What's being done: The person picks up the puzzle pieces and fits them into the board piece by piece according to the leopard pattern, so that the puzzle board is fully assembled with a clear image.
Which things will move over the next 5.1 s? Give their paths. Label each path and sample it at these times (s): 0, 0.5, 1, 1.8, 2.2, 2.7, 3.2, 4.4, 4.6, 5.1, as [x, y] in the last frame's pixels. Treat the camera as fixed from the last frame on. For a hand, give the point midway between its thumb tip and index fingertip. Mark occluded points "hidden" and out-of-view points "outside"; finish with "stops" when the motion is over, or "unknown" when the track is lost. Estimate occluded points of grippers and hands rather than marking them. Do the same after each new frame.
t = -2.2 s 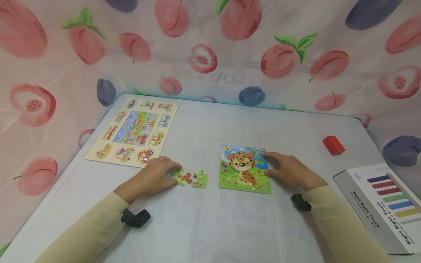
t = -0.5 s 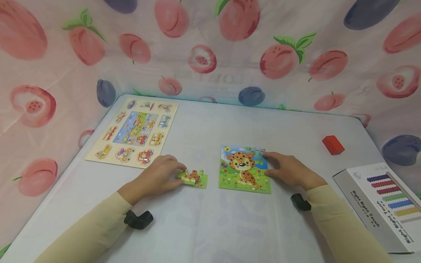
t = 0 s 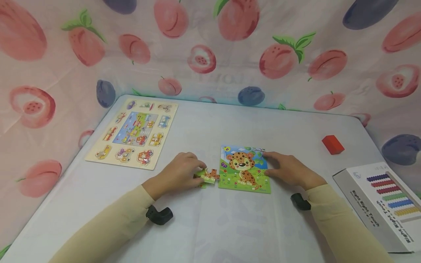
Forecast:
green puzzle piece with orange leopard body: [209, 176] [223, 178] [234, 178] [242, 178] stops
left hand: [206, 175] [219, 177] [230, 178] [239, 179] [242, 179] [244, 178] [244, 179] [243, 179] [242, 179] [230, 176]

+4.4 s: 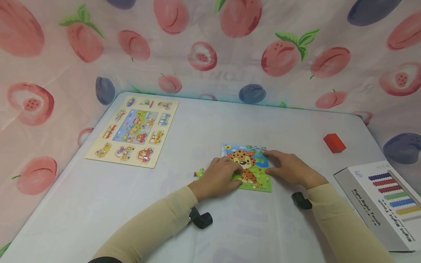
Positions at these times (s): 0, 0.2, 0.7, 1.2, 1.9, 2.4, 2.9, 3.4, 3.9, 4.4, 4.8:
green grass corner puzzle piece: [199, 174] [199, 174] [199, 174] [199, 174] [201, 178] [200, 178] [201, 177] [210, 178] [232, 176] [249, 176] [256, 177]
left hand: [244, 178] [242, 178] [231, 175] [211, 173] [199, 178] [196, 179] [197, 177] [206, 178] [227, 174] [244, 176] [250, 177]

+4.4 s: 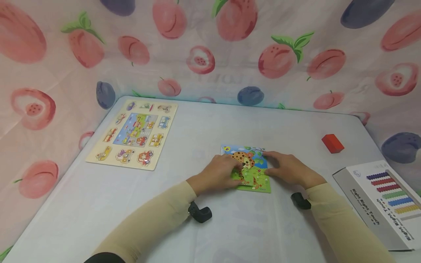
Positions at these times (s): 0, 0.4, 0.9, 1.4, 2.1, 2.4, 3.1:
green grass corner puzzle piece: [248, 177] [255, 178] stops
left hand: [243, 177] [249, 178] [254, 178] [256, 178] [256, 179] [255, 180] [252, 176]

